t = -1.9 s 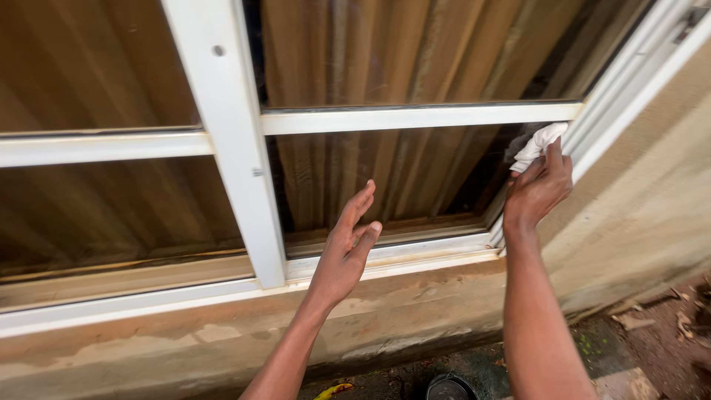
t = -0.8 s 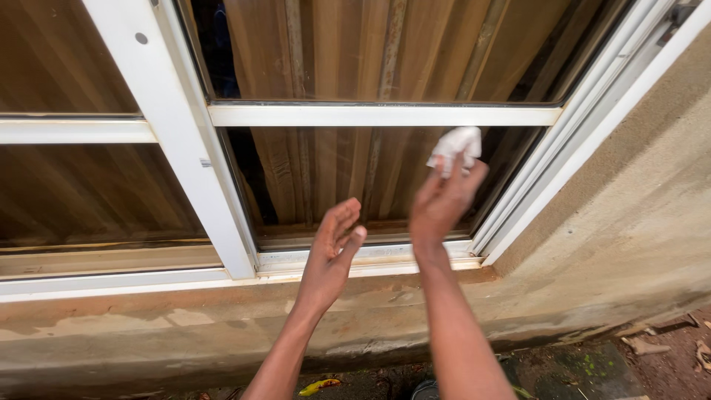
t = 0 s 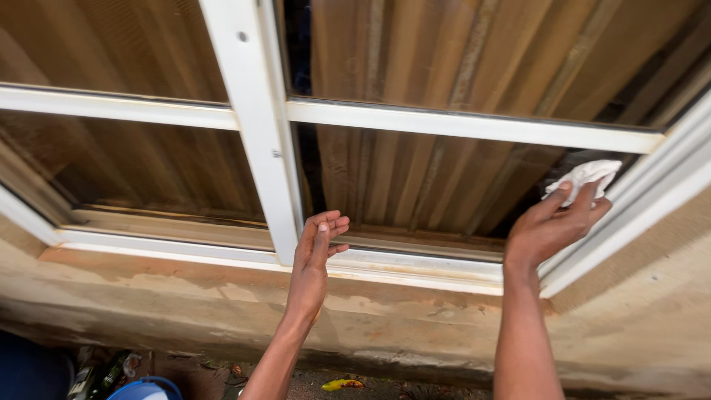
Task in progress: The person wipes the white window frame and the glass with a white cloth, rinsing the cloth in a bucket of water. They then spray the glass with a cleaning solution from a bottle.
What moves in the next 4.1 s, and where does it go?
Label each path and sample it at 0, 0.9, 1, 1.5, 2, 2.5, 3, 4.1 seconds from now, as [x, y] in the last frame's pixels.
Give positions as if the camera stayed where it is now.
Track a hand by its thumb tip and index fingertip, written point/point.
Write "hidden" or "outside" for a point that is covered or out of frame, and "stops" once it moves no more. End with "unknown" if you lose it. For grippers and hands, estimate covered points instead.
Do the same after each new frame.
white cloth: [583, 181] [299, 183] [299, 173] [363, 149] [584, 198] [491, 259] [323, 241] [359, 348]
left hand: [322, 223]/[340, 215] [276, 257]/[291, 250] [276, 254]/[291, 247] [322, 231]/[337, 224] [406, 250]/[414, 244] [376, 288]/[380, 282] [310, 288]/[315, 280] [352, 332]/[357, 331]
right hand: [572, 186]/[590, 173] [300, 205]/[291, 170] [303, 194]/[292, 160] [372, 166]/[351, 137] [581, 210]/[590, 195] [487, 266]/[492, 257] [330, 253]/[323, 235] [382, 361]/[380, 360]

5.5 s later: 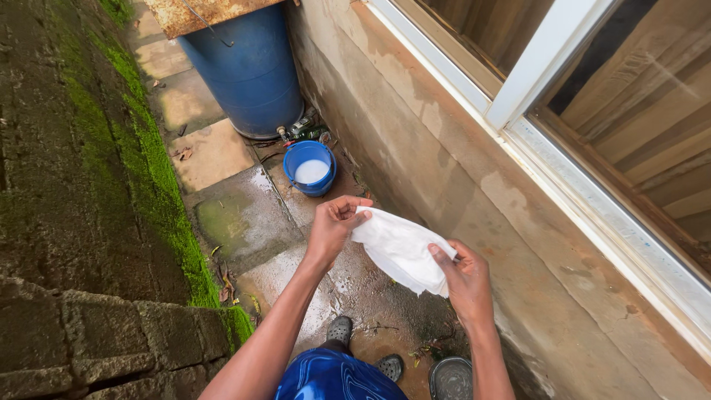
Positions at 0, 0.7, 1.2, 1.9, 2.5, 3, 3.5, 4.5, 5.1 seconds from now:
white cloth: [402, 251] [405, 254] [398, 254] [401, 251] [430, 250] [414, 256] [438, 259] [524, 307] [451, 292]
left hand: [368, 215]/[371, 203] [374, 207]/[379, 197] [379, 222]/[386, 226] [402, 269]/[409, 252] [402, 226]/[398, 231] [415, 240]/[421, 243] [428, 238]/[426, 239] [463, 293]/[477, 250] [436, 241]/[437, 237]
right hand: [431, 248]/[427, 246] [450, 254]/[437, 252] [434, 263]/[442, 258] [414, 248]/[407, 247] [481, 260]/[482, 257] [418, 256]/[419, 256] [478, 259]/[472, 258] [515, 269]/[510, 266] [502, 317]/[514, 309]

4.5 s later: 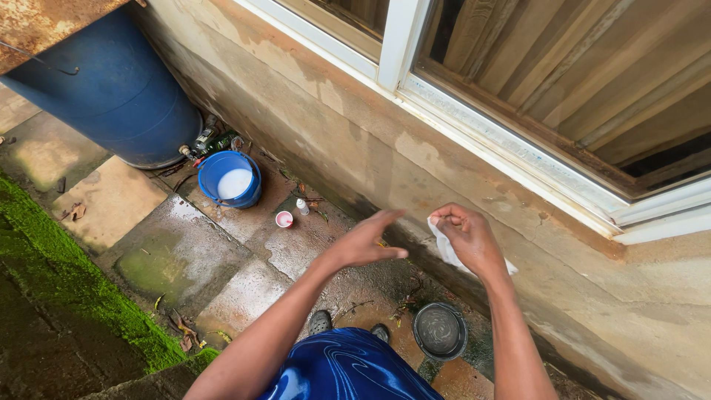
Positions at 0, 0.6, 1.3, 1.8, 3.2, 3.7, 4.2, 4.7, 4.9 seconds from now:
white cloth: [455, 249] [392, 261] [424, 244] [408, 224] [413, 199] [378, 273] [394, 244] [449, 192] [440, 244]
left hand: [403, 257]/[403, 211] [362, 219]/[362, 213] [334, 214]/[336, 204] [353, 206]/[364, 210] [301, 148]/[310, 145] [399, 259]/[400, 235] [378, 199]/[396, 190] [423, 160]/[438, 163] [415, 212]/[418, 212]
right hand: [437, 218]/[433, 217] [442, 265]/[451, 252] [510, 232]/[504, 227] [463, 239]/[468, 227] [552, 214]/[552, 207] [405, 228]/[399, 223] [423, 258]/[426, 241] [492, 209]/[510, 181] [483, 241]/[496, 217]

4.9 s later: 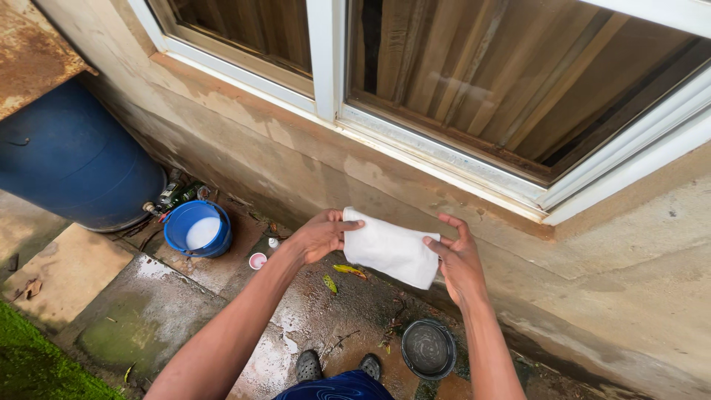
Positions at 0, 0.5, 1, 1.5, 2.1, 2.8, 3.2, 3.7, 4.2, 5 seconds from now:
white cloth: [390, 249] [405, 180] [409, 78] outside [524, 48] [628, 76] [525, 166] [573, 89] [458, 161] [393, 136]
left hand: [363, 222]/[367, 222] [368, 160]/[365, 158] [370, 39]/[364, 40] [374, 16]/outside [486, 81]/[521, 34] [567, 114]/[631, 61] [499, 186]/[521, 162] [534, 119]/[560, 79] [447, 183]/[453, 149] [388, 157]/[385, 123]
right hand: [424, 239]/[435, 217] [447, 183]/[447, 172] [459, 76]/[459, 71] [400, 37]/outside [509, 80]/[544, 40] [598, 106]/[686, 59] [513, 184]/[551, 163] [545, 122]/[594, 90] [439, 190]/[467, 160] [388, 165]/[402, 133]

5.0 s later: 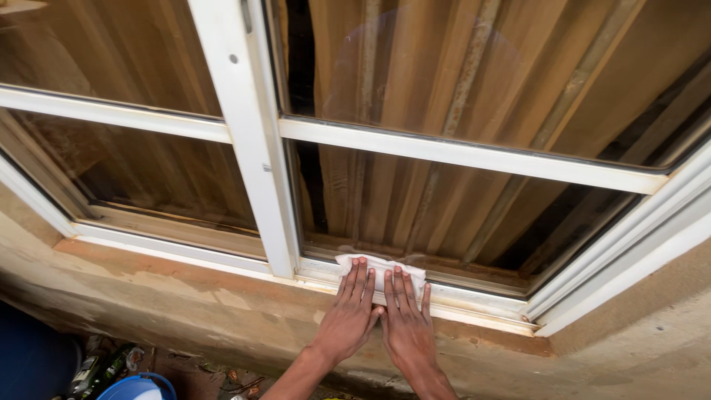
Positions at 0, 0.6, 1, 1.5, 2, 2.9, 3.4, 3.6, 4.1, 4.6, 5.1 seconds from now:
white cloth: [380, 276] [326, 235] [315, 193] [367, 175] [576, 211] [422, 281] [318, 260] [296, 227] [287, 165] [341, 175] [554, 206]
left hand: [383, 302]/[368, 264] [314, 270]/[314, 233] [297, 246]/[296, 193] [361, 208]/[346, 159] [556, 252]/[570, 204] [411, 310]/[407, 272] [312, 299]/[309, 257] [304, 268]/[287, 225] [276, 220]/[270, 163] [340, 209]/[332, 156] [522, 249]/[560, 198]
right hand: [383, 307]/[389, 270] [340, 279]/[331, 240] [328, 239]/[310, 194] [371, 212]/[384, 169] [548, 239]/[602, 204] [423, 303]/[433, 280] [328, 294]/[318, 256] [303, 255]/[292, 220] [290, 194]/[275, 151] [361, 201]/[360, 166] [577, 223]/[594, 199]

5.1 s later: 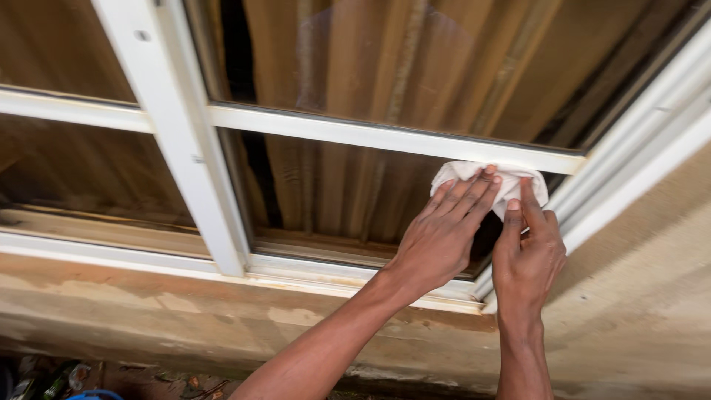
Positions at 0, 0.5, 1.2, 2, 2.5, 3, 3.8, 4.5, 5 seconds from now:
white cloth: [491, 187] [480, 250] [479, 177] [287, 152] [521, 193] [405, 268] [219, 170] [409, 262] [413, 389]
left hand: [464, 229]/[495, 178] [467, 280]/[490, 246] [443, 214]/[453, 167] [311, 201]/[275, 146] [465, 237]/[493, 198] [385, 308]/[386, 268] [216, 248]/[204, 189] [321, 313]/[333, 277] [414, 375]/[417, 375]
right hand: [512, 202]/[526, 178] [489, 282]/[507, 253] [465, 199]/[481, 169] [309, 191]/[287, 146] [510, 233]/[518, 198] [415, 277]/[419, 266] [226, 208]/[206, 166] [423, 261]/[441, 250] [423, 397]/[427, 387]

